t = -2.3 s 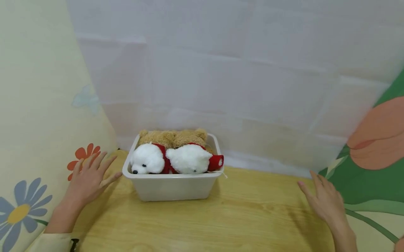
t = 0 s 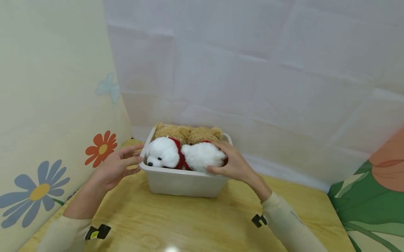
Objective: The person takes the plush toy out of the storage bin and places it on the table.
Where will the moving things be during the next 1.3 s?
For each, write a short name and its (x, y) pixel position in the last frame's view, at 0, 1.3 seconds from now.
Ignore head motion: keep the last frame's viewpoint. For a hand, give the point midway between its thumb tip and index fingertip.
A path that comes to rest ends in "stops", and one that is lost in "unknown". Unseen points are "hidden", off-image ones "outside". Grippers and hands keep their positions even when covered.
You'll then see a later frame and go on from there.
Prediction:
right hand: (201, 156) (204, 148)

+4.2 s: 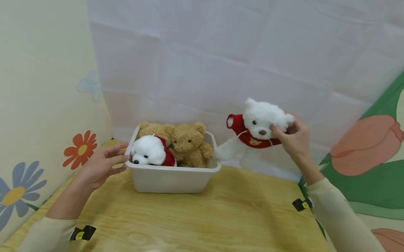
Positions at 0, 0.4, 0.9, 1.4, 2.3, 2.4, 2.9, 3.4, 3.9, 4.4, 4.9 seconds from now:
white teddy bear in red hoodie: (259, 133) (275, 141) (286, 151) (292, 163) (292, 170) (291, 170) (286, 174) stops
right hand: (268, 121) (279, 131) (292, 141) (297, 154) (296, 161) (296, 161) (297, 151) (300, 137) (273, 129) (247, 123) (224, 122)

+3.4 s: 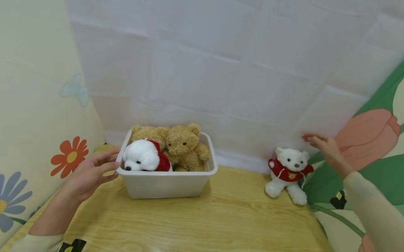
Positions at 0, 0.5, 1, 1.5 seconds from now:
right hand: (298, 135) (271, 127) (243, 123) (219, 122)

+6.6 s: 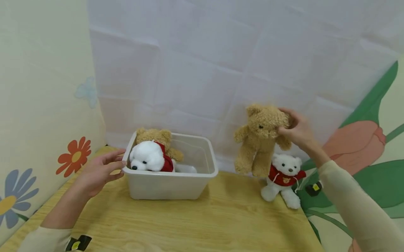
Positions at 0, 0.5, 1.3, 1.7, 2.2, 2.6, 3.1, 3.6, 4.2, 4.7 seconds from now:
brown teddy bear: hidden (259, 159) (253, 166) (253, 166) (254, 166) (251, 164) stops

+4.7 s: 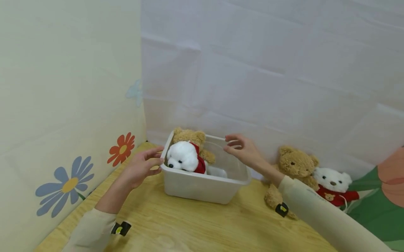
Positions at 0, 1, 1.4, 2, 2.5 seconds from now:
right hand: (218, 142) (176, 150) (174, 152) (177, 152) (184, 148)

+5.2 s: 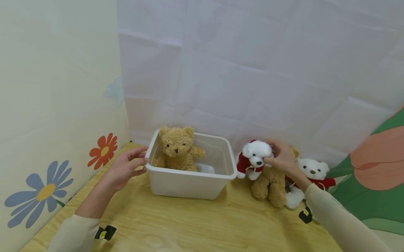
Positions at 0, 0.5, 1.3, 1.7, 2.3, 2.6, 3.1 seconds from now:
white plush dog in red hoodie: (254, 159) (249, 167) (248, 171) stops
right hand: (256, 150) (249, 157) (248, 164) (248, 164) (248, 149) (239, 140) (205, 134)

